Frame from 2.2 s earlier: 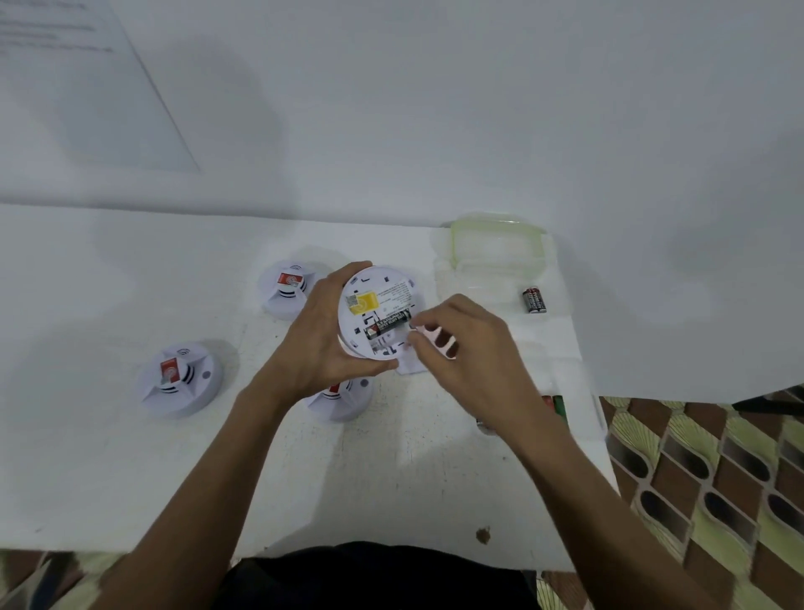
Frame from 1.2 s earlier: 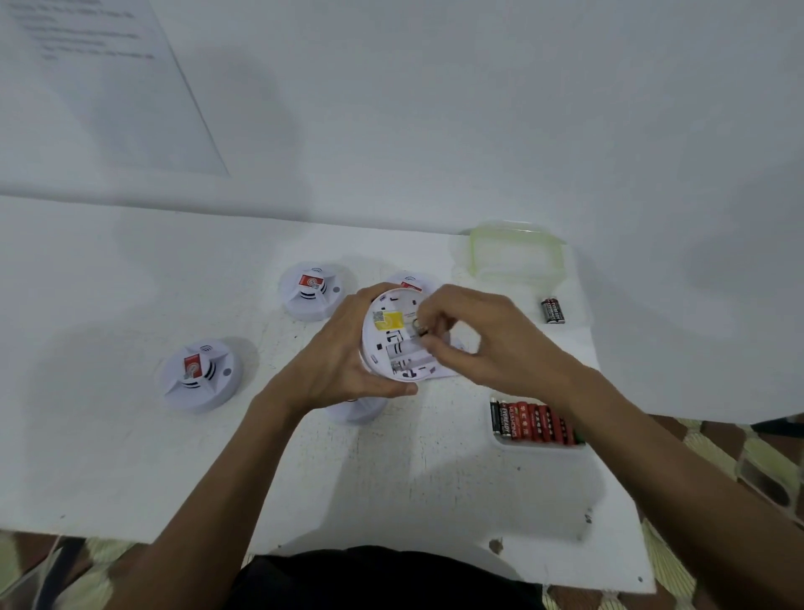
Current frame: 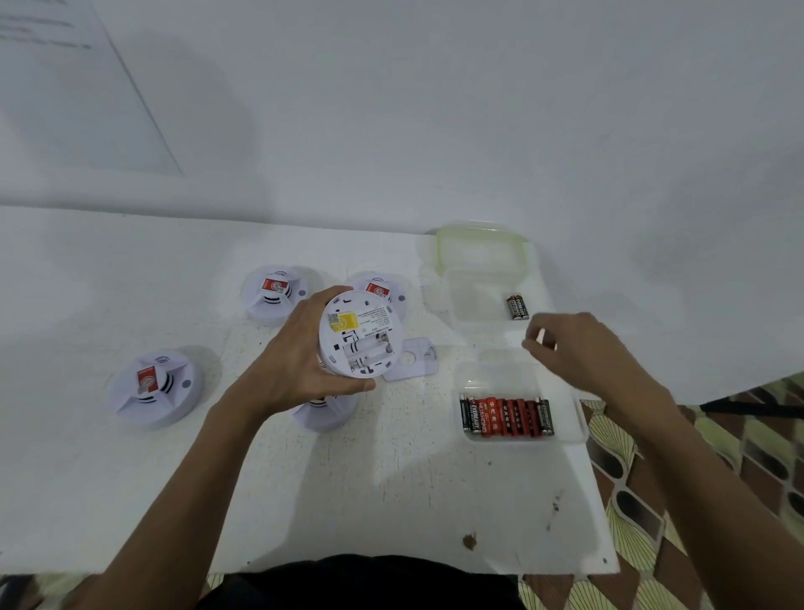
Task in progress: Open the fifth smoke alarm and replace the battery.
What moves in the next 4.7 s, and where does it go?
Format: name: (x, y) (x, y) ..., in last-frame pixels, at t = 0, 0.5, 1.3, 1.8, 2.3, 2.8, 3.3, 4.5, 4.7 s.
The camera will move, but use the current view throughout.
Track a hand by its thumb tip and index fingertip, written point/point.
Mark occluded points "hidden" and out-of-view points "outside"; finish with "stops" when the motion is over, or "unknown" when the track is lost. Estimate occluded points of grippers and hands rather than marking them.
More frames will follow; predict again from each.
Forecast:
round white smoke alarm: (359, 333) (355, 329) (357, 326) (355, 323) (353, 321) (349, 323) (344, 325) (344, 310) (340, 309)
black AA battery: (513, 308) (512, 301) (409, 295) (371, 331) (365, 328) (353, 330) (347, 331) (349, 313) (343, 312)
black AA battery: (521, 307) (521, 307) (521, 307) (521, 307) (521, 307) (521, 307) (517, 302) (355, 316) (347, 319)
left hand: (374, 382)/(359, 289) (370, 377)/(354, 286) (371, 376)/(349, 283) (380, 368)/(357, 272) (375, 373)/(355, 271) (366, 372)/(342, 277) (360, 369)/(336, 282) (371, 357)/(338, 263) (371, 356)/(335, 258)
right hand: (526, 339)/(531, 345) (521, 301)/(516, 292) (424, 302)/(427, 289) (377, 340)/(356, 338) (388, 330)/(353, 335) (518, 296)/(504, 284) (529, 299)/(507, 297) (387, 318)/(393, 306) (382, 317)/(389, 305)

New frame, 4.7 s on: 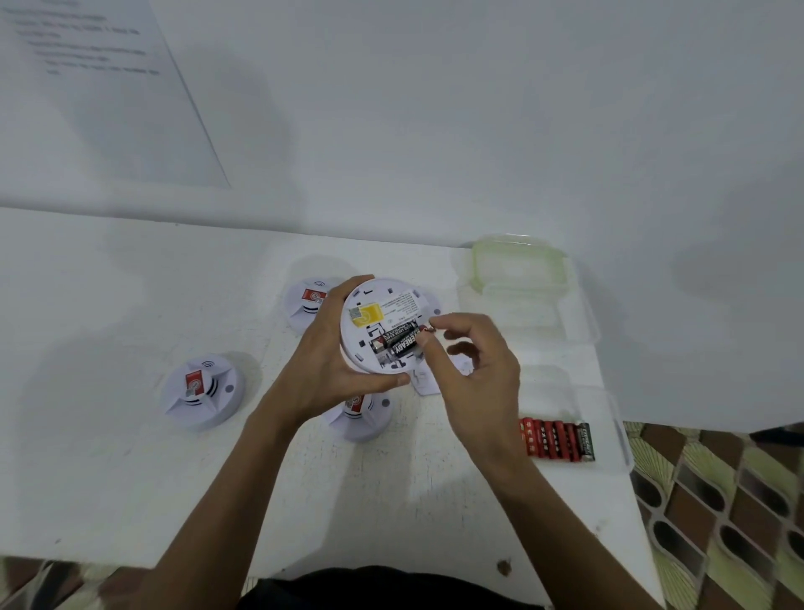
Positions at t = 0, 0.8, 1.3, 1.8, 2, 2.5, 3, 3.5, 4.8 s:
round white smoke alarm: (384, 326) (378, 325) (361, 327) (360, 330) (359, 331) (363, 334) (362, 333) (367, 334) (395, 335)
black AA battery: (394, 333) (387, 334) (369, 337) (367, 340) (367, 341) (363, 352) hidden hidden hidden
black AA battery: (404, 343) (384, 348) (366, 352) (360, 354) (357, 355) (355, 366) hidden hidden hidden
white plastic mounting plate: (433, 376) (433, 376) (428, 375) (441, 356) (434, 332) (368, 316) (352, 333) (357, 335) hidden
left hand: (413, 374)/(380, 276) (407, 373)/(370, 276) (385, 376)/(348, 280) (380, 378)/(347, 284) (380, 378)/(347, 285) (390, 381)/(357, 288) (386, 369)/(358, 278) (392, 369)/(358, 284) (408, 390)/(379, 284)
right hand: (424, 335)/(432, 323) (418, 344)/(415, 325) (440, 375)/(435, 356) (429, 360)/(439, 356) (423, 324)/(440, 331) (352, 337)/(377, 309) (348, 348)/(357, 317) (348, 344)/(364, 311) (427, 335)/(418, 285)

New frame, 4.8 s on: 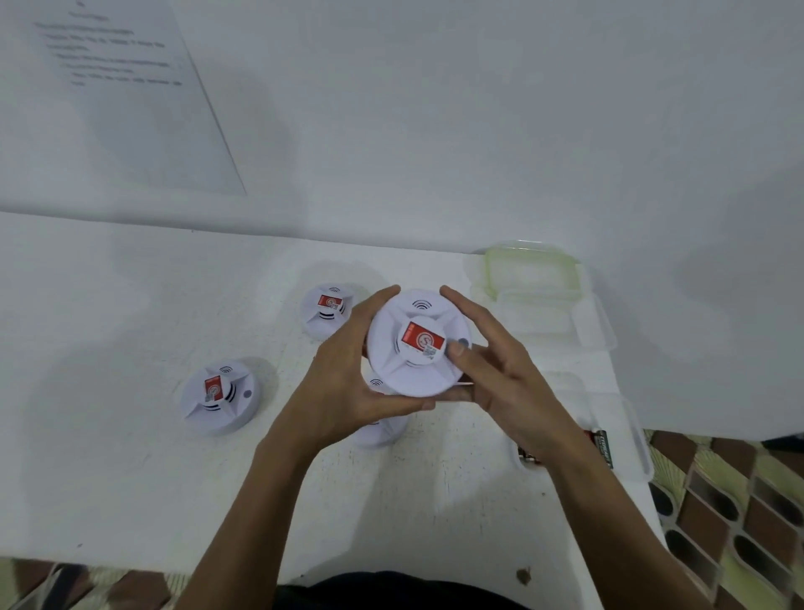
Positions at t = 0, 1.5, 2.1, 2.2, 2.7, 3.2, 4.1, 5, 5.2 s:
round white smoke alarm: (418, 342) (416, 369) stops
left hand: (431, 396)/(401, 291) (417, 402)/(397, 327) (415, 423)/(401, 319) (416, 421)/(403, 317) (418, 421)/(402, 317) (420, 421)/(404, 314) (415, 417)/(400, 317) stops
right hand: (450, 342)/(440, 292) (454, 368)/(438, 320) (434, 425)/(438, 318) (434, 425)/(439, 319) (428, 418)/(438, 318) stops

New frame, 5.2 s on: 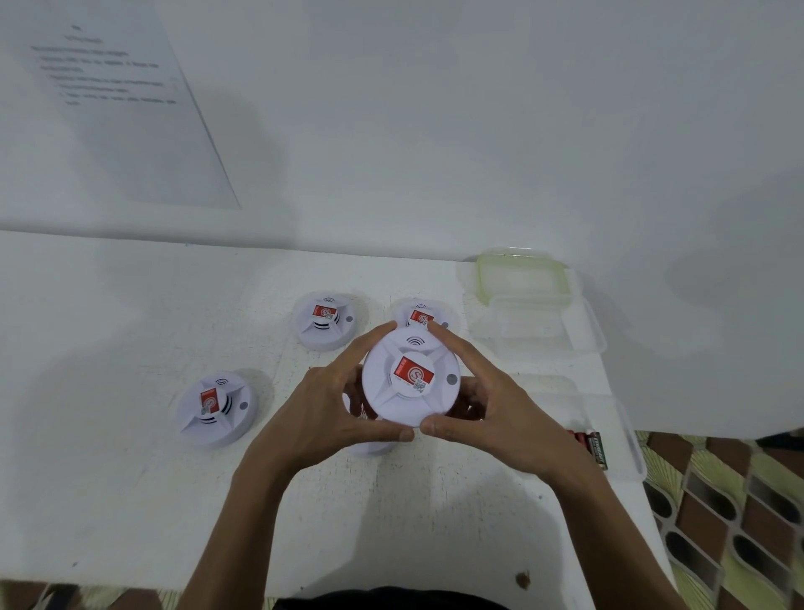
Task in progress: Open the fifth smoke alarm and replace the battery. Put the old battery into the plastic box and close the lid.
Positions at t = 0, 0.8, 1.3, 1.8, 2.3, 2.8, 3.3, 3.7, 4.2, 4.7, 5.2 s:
round white smoke alarm: (412, 376) (410, 378) (334, 353) (206, 310) (195, 316) stops
larger clear green-rimmed lid: (523, 279) (523, 279) (523, 279) (523, 279) (523, 279) (523, 279) (523, 279) (523, 279) (523, 279) (524, 278) (557, 244)
left hand: (412, 426)/(392, 326) (414, 429)/(393, 328) (340, 405)/(308, 314) (209, 347)/(182, 290) (195, 342)/(182, 309) (193, 353)/(160, 305) (191, 344)/(159, 301) (371, 298)/(361, 269) (477, 279)/(461, 260) (473, 275)/(468, 260) (499, 238)/(501, 223)
right hand: (422, 422)/(430, 326) (420, 426)/(430, 323) (340, 403)/(354, 312) (205, 347)/(228, 280) (195, 342)/(222, 288) (211, 346)/(227, 287) (233, 308)/(236, 290) (416, 271)/(414, 263) (575, 279)/(568, 268) (582, 280)/(574, 269) (622, 245)/(611, 236)

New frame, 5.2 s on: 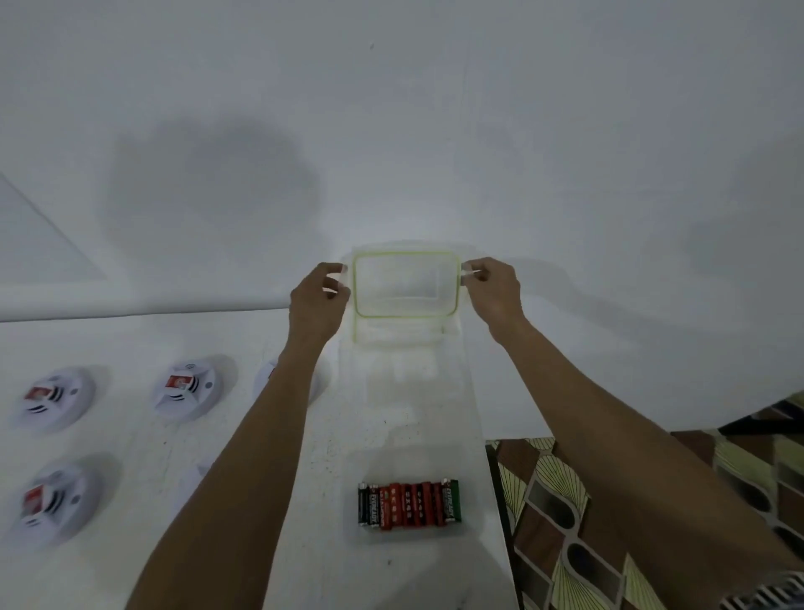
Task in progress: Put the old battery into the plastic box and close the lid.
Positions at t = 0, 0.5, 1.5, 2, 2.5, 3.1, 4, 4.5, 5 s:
larger clear green-rimmed lid: (406, 284) (421, 365) (411, 494) stops
left hand: (344, 286)/(345, 270) (336, 371)/(338, 367) (347, 527)/(347, 483) (345, 520)/(338, 480) (350, 517)/(338, 482) (387, 534)/(366, 453) (405, 565)/(395, 441) (361, 334)/(355, 323) (342, 322)/(338, 311)
right hand: (471, 277)/(462, 268) (507, 357)/(497, 355) (479, 513)/(472, 491) (469, 515)/(471, 494) (465, 520)/(471, 501) (447, 551)/(441, 464) (446, 572)/(416, 458) (451, 323)/(450, 320) (452, 322)/(453, 320)

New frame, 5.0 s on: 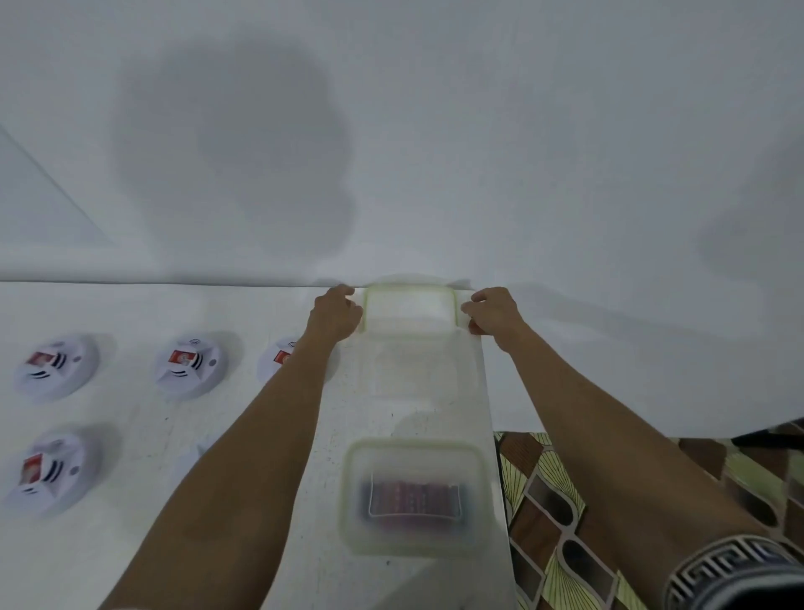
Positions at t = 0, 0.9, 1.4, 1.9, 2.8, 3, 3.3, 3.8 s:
smaller clear green-rimmed lid: (410, 309) (412, 300) (414, 360) stops
left hand: (354, 306)/(350, 293) (338, 291)/(346, 292) (337, 372)/(345, 362) (356, 373)/(354, 358) (399, 407)/(386, 320) (393, 410)/(396, 323) stops
right hand: (469, 315)/(470, 312) (484, 297)/(478, 297) (495, 377)/(474, 368) (477, 378)/(473, 369) (441, 410)/(435, 332) (439, 411)/(424, 336) stops

